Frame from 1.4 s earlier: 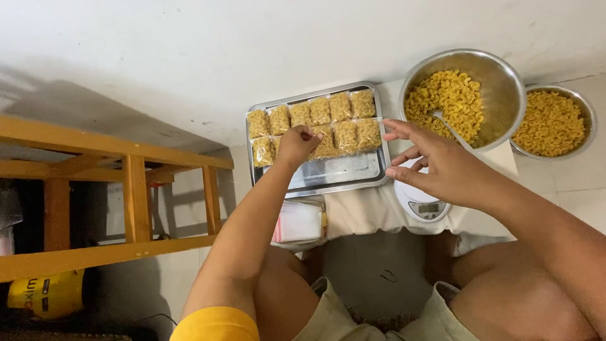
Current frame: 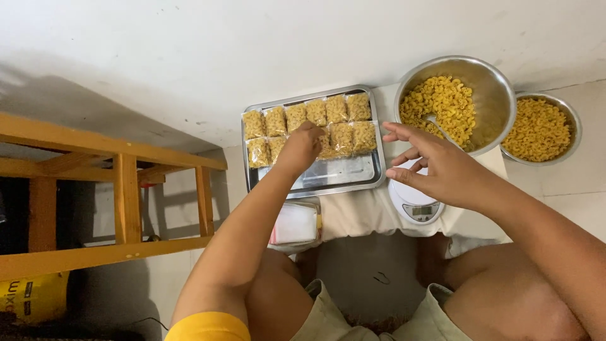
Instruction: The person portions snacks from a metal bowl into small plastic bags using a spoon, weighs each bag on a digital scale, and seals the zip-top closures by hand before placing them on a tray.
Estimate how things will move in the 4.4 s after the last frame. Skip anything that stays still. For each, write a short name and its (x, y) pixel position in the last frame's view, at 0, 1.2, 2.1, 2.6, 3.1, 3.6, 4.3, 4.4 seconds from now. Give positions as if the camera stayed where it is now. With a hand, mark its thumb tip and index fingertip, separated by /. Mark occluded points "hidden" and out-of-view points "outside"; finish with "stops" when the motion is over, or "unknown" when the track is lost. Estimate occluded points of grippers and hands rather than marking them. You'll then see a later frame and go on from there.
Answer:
small clear zip-top bag: hidden hidden (276, 189) (350, 170) (371, 170) (373, 175) (366, 158) (369, 158)
left hand: (318, 147)/(324, 138) (285, 201)/(287, 198) (259, 178)/(279, 177) (336, 173)/(335, 147) (372, 172)/(372, 146) (371, 178)/(374, 139) (363, 177)/(357, 129) (367, 181)/(363, 130)
right hand: (389, 173)/(385, 124) (464, 132)/(468, 92) (438, 146)/(443, 111) (361, 187)/(362, 170) (370, 185)/(374, 177) (382, 176)/(381, 178) (378, 166)/(390, 165) (379, 164)/(387, 161)

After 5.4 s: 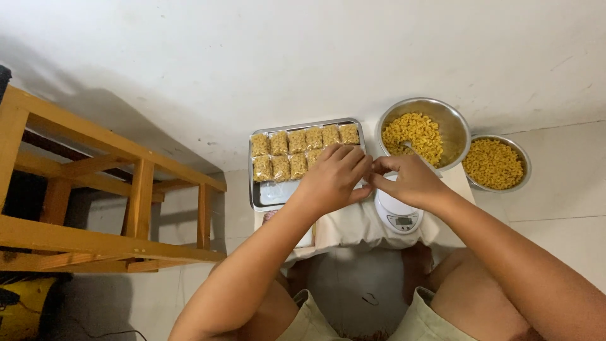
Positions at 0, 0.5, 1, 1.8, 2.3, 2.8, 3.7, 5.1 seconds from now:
small clear zip-top bag: (365, 178) (366, 179) (366, 175) (373, 175) (366, 169) (351, 154) (348, 155) (352, 160)
long metal spoon: (411, 147) (411, 147) (411, 147) (411, 147) (416, 152) (419, 156) (432, 130) (432, 131)
left hand: (372, 186)/(364, 166) (371, 179)/(369, 173) (367, 176)/(366, 164) (383, 195)/(379, 155) (381, 182)/(376, 154) (363, 170)/(357, 139) (361, 172)/(355, 142) (365, 173)/(357, 146)
right hand: (369, 175)/(366, 180) (369, 180)/(369, 184) (367, 182)/(369, 183) (381, 164)/(392, 183) (400, 149)/(396, 151) (427, 185)/(426, 158) (448, 125)/(447, 127) (457, 126)/(450, 129)

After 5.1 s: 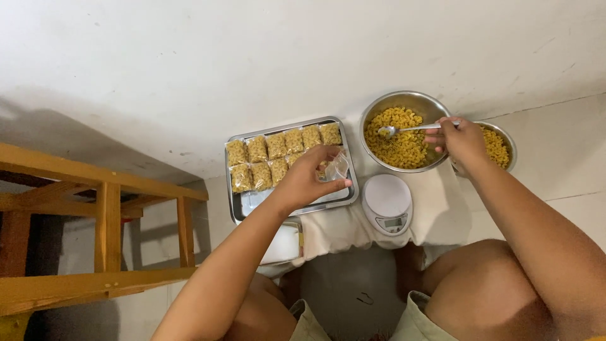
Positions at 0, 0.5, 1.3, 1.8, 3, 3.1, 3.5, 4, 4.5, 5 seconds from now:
long metal spoon: (418, 128) (407, 120) (419, 126) (418, 133) (390, 133) (390, 134) (418, 123) (416, 134) (420, 129) (402, 122)
left hand: (349, 184)/(338, 153) (349, 177)/(342, 151) (343, 171)/(336, 146) (344, 174)/(337, 148) stops
right hand: (443, 120)/(436, 123) (441, 109)/(432, 110) (440, 115)/(433, 120) (440, 125)/(432, 126) (421, 116)/(411, 126) (417, 124)/(409, 128) (441, 112)/(433, 118) (440, 124)/(430, 129) (449, 116)/(439, 122) (440, 107)/(427, 112)

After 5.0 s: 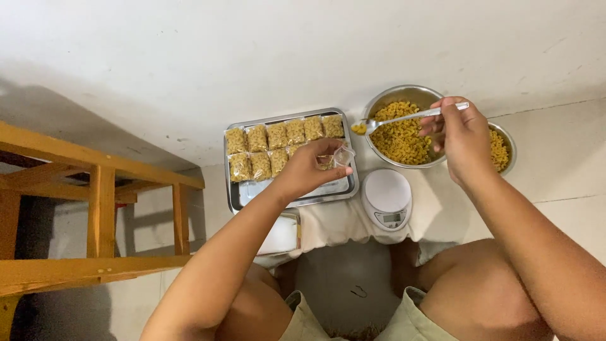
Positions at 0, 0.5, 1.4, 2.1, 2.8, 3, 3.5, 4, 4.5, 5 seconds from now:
small clear zip-top bag: (337, 158) (335, 158) (335, 157) (337, 158) (335, 156) (335, 157) (335, 157) (339, 161) (342, 160) (347, 148)
long metal spoon: (410, 117) (412, 112) (420, 129) (408, 117) (426, 120) (418, 130) (422, 130) (429, 116) (405, 125) (445, 95)
left hand: (351, 171)/(342, 147) (351, 169)/(342, 144) (349, 169)/(342, 144) (350, 169)/(343, 145) (350, 169)/(342, 142) (350, 169)/(341, 143) (348, 171)/(341, 145) (352, 175)/(344, 148) (354, 172)/(347, 146) (362, 154)/(356, 142)
right hand: (449, 103)/(435, 107) (446, 104)/(433, 108) (446, 118)/(436, 123) (449, 102)/(435, 107) (444, 111)/(438, 114) (435, 122)/(429, 127) (448, 120)/(439, 125) (463, 105)/(449, 109) (441, 106)/(424, 115) (493, 89)/(474, 86)

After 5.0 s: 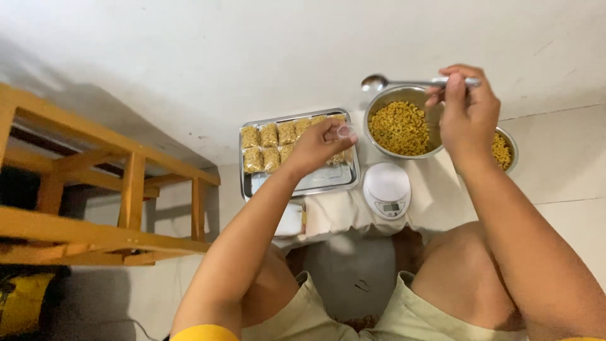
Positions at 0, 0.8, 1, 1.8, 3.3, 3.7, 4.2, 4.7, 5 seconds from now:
small clear zip-top bag: (342, 135) (322, 168) (326, 171) (329, 175) (329, 179) (302, 151) (303, 159) (306, 162) (317, 170)
long metal spoon: (419, 82) (443, 126) (437, 143) (424, 147) (370, 167) (420, 139) (412, 146) (414, 145) (408, 146)
left hand: (355, 139)/(350, 131) (338, 178)/(321, 159) (339, 181)/(324, 163) (341, 184)/(331, 166) (341, 188)/(331, 169) (314, 160)/(302, 141) (315, 168)/(301, 151) (316, 171)/(304, 153) (327, 180)/(318, 161)
right hand: (455, 74)/(441, 74) (481, 123)/(463, 132) (463, 140)/(454, 142) (448, 141)/(438, 143) (391, 171)/(386, 169) (443, 139)/(435, 139) (436, 143)/(428, 145) stops

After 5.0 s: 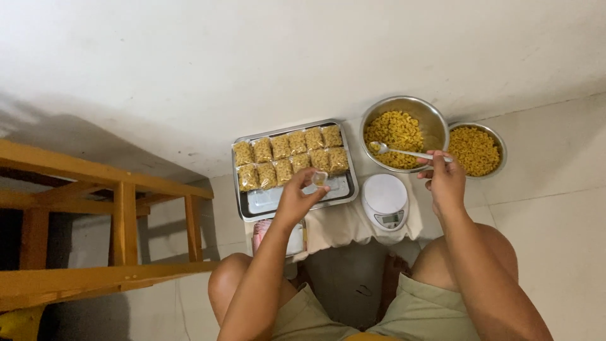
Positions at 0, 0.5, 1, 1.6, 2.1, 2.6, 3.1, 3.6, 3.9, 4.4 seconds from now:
long metal spoon: (410, 153) (358, 176) (421, 146) (415, 152) (412, 152) (357, 175) (417, 149) (412, 152) stops
right hand: (438, 154)/(427, 152) (382, 178)/(374, 178) (445, 147)/(437, 146) (439, 150)/(429, 150) (439, 150)/(428, 151) (381, 179)/(374, 177) (439, 149)/(431, 149) (435, 150)/(426, 151) stops

